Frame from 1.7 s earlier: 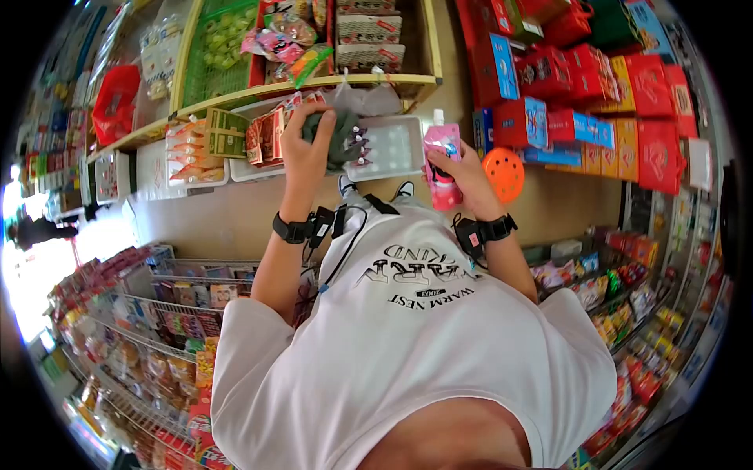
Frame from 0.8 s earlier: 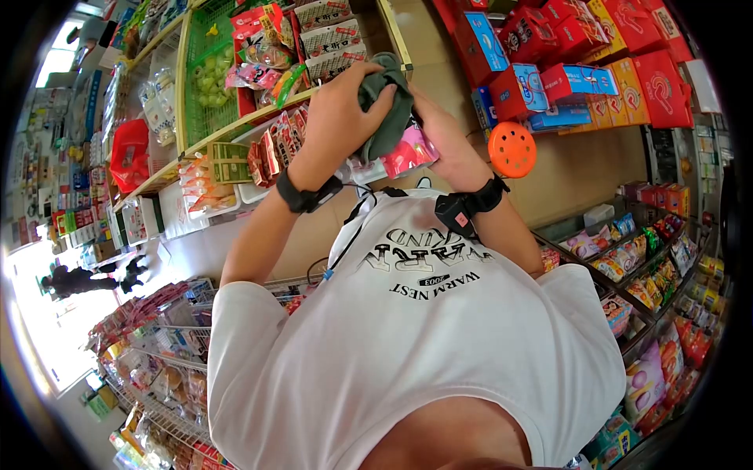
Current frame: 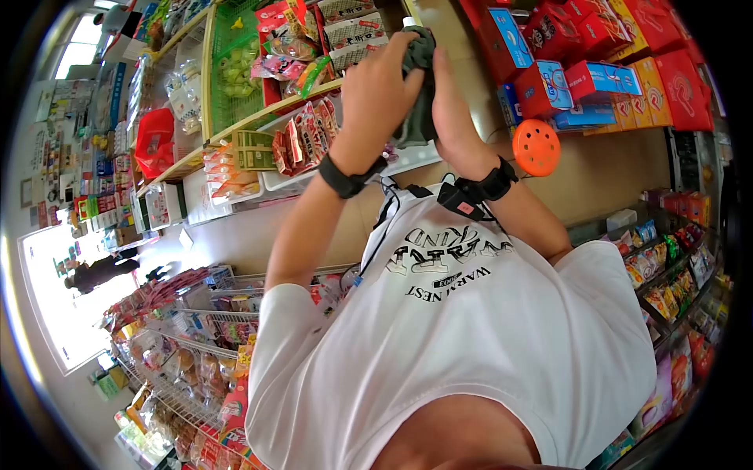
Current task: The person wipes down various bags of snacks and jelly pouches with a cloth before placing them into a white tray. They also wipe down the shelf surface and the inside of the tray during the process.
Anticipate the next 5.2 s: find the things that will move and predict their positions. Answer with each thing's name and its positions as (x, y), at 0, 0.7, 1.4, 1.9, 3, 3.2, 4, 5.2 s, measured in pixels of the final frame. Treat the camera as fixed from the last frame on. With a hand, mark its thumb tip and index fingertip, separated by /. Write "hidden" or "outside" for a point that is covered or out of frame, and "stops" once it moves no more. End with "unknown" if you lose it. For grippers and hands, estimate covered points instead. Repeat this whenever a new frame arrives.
dark green cloth: (418, 85) (397, 74) (503, 99) (401, 136) hidden hidden hidden (237, 155)
pink spouted jelly pouch: (414, 70) (510, 87) (515, 122) (460, 117) (385, 158) (389, 155) (383, 157) hidden
pink spouted jelly pouch: (282, 68) (282, 68) (282, 68) (282, 68) (282, 68) (282, 68) (282, 68) (289, 100)
left hand: (418, 69)/(418, 39) (371, 68)/(372, 36) (503, 72)/(506, 48) (398, 113)/(403, 106) (387, 162)/(385, 157) (388, 157)/(383, 154) (379, 166)/(379, 164) (238, 157)/(227, 146)
right hand: (444, 46)/(411, 46) (539, 68)/(496, 57) (535, 87)/(497, 75) (472, 92)/(448, 85) (484, 153)/(481, 150) (484, 151)/(480, 149) (428, 117)/(423, 118) (294, 97)/(290, 87)

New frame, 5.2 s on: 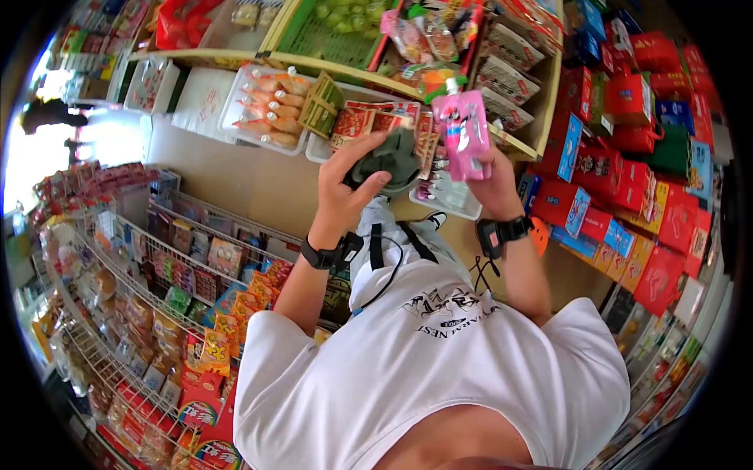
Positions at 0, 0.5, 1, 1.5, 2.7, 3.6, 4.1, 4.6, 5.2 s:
dark green cloth: (388, 162) (593, 229) (597, 286) (589, 345) (603, 260) (527, 256) (468, 241) (459, 221) (456, 168)
pink spouted jelly pouch: (464, 134) (568, 262) (603, 263) (628, 294) (564, 275) (546, 255) (484, 246) (470, 220) (446, 155)
left hand: (388, 166)/(377, 135) (578, 244)/(604, 238) (570, 303)/(585, 307) (578, 347)/(587, 348) (606, 263)/(613, 260) (534, 263)/(536, 254) (480, 248)/(473, 235) (467, 223)/(466, 213) (463, 162)/(456, 156)
right hand: (479, 144)/(466, 115) (596, 252)/(582, 216) (608, 288)/(594, 259) (638, 307)/(639, 263) (602, 258)/(588, 232) (567, 243)/(559, 232) (480, 249)/(476, 240) (481, 225)/(477, 214) (450, 166)/(447, 153)

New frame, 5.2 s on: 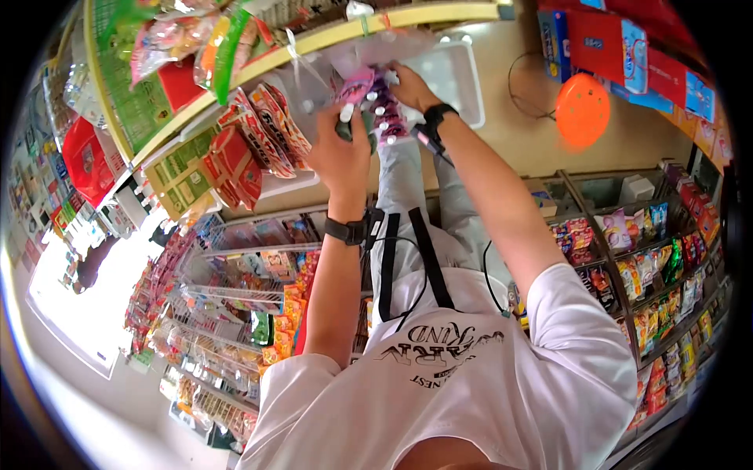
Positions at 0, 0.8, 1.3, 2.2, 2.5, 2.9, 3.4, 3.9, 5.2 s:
dark green cloth: (351, 127) (374, 114) (375, 120) (327, 137) (332, 138) (332, 132) (335, 123) (373, 156) (193, 236)
pink spouted jelly pouch: (358, 88) (368, 88) (373, 89) (372, 87) (371, 89) (372, 90) (374, 88) (374, 88) hidden
green-edged fruit jelly bag: (224, 49) (224, 49) (224, 49) (224, 49) (224, 49) (224, 49) (224, 49) (224, 49) (231, 32)
left hand: (356, 110)/(343, 105) (369, 94)/(354, 92) (373, 103)/(366, 99) (360, 102)/(369, 87) (364, 106)/(371, 92) (363, 101)/(369, 88) (365, 89)/(368, 77) (373, 136)/(355, 104) (205, 237)/(167, 221)
right hand: (394, 80)/(380, 64) (387, 101)/(365, 93) (391, 101)/(373, 91) (387, 89)/(382, 84) (380, 81)/(378, 75) (377, 75)/(376, 72) (390, 75)/(387, 75) (480, 120)/(469, 118) (212, 46)/(235, 44)

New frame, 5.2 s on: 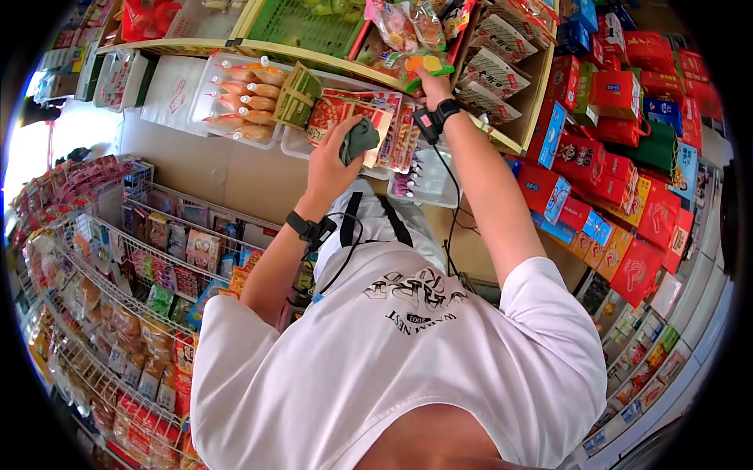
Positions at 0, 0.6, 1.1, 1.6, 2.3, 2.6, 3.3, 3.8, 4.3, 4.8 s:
dark green cloth: (359, 141) (329, 110) (453, 110) (569, 220) (554, 224) (574, 237) (545, 286) (541, 305) (565, 265) (556, 231)
green-edged fruit jelly bag: (426, 68) (454, 86) (537, 182) (535, 242) (523, 250) (520, 251) (539, 249) (546, 256) (563, 258) (571, 234)
left hand: (360, 149)/(358, 113) (349, 115)/(337, 83) (473, 116)/(470, 68) (564, 206)/(605, 200) (535, 221)/(580, 218) (563, 231)/(595, 232) (528, 281)/(560, 283) (517, 303)/(546, 314) (544, 279)/(573, 256) (570, 253)/(569, 220)
right hand: (414, 62)/(416, 73) (480, 106)/(474, 88) (504, 247)/(511, 202) (570, 246)/(559, 233) (560, 235)/(543, 215) (567, 237)/(553, 206) (577, 251)/(568, 229) (578, 264)/(570, 244) (594, 273)/(591, 244) (566, 276)/(571, 216)

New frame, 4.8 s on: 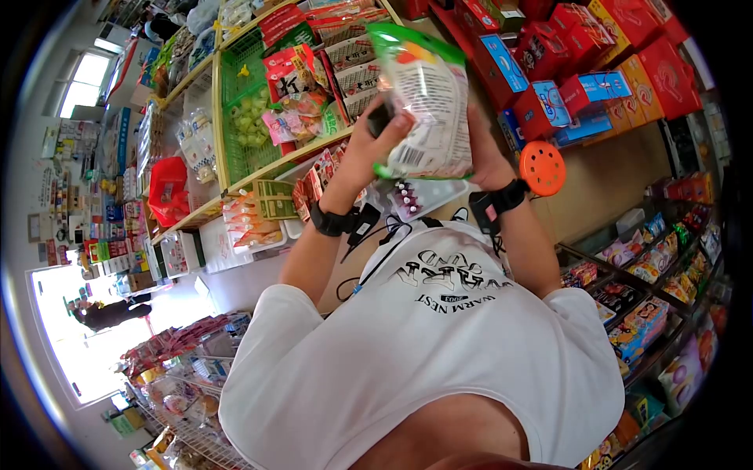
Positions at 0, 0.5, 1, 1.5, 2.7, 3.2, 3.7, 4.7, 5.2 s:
dark green cloth: (380, 120) (365, 83) (417, 130) (424, 158) (383, 106) (416, 110) (341, 158) (336, 221) (325, 202)
green-edged fruit jelly bag: (424, 103) (413, 124) (424, 140) (417, 161) (459, 86) (432, 82) (462, 149) (415, 180) (418, 183)
left hand: (408, 116)/(404, 100) (372, 81)/(382, 50) (400, 139)/(429, 113) (409, 165)/(434, 137) (380, 102)/(379, 77) (413, 118)/(414, 85) (335, 151)/(330, 139) (334, 216)/(331, 208) (323, 197)/(320, 188)
right hand: (478, 134)/(439, 93) (466, 113)/(433, 95) (458, 108)/(435, 106) (457, 120)/(430, 124) (530, 89)/(495, 65) (494, 77)/(446, 58) (471, 129)/(462, 116) (415, 190)/(416, 190) (402, 168)/(404, 177)

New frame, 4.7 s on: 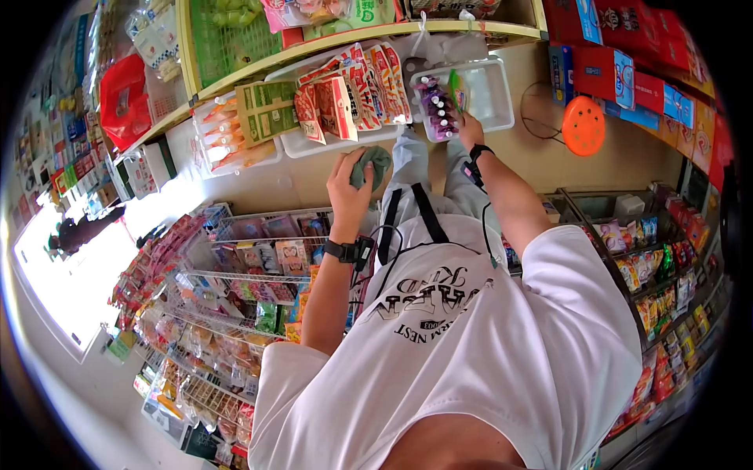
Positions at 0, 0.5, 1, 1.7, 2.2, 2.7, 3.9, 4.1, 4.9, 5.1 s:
dark green cloth: (371, 168) (362, 147) (314, 150) (275, 172) (456, 234) (569, 258) (617, 277) (665, 237) (591, 122) (552, 245)
pink-edged jelly bag: (292, 12) (292, 12) (280, 1) outside (712, 160) (661, 168) (614, 199) (590, 234) (627, 191) (677, 233)
left hand: (368, 160)/(364, 146) (360, 139)/(356, 124) (308, 142)/(303, 127) (265, 160)/(260, 149) (478, 151)/outside (605, 277)/(609, 190) (570, 299)/(595, 318) (640, 241)/(676, 236) (599, 148)/(589, 99) (601, 195)/(622, 143)
right hand: (455, 110)/(455, 108) (459, 94)/(457, 104) (275, 24)/outside outside unknown

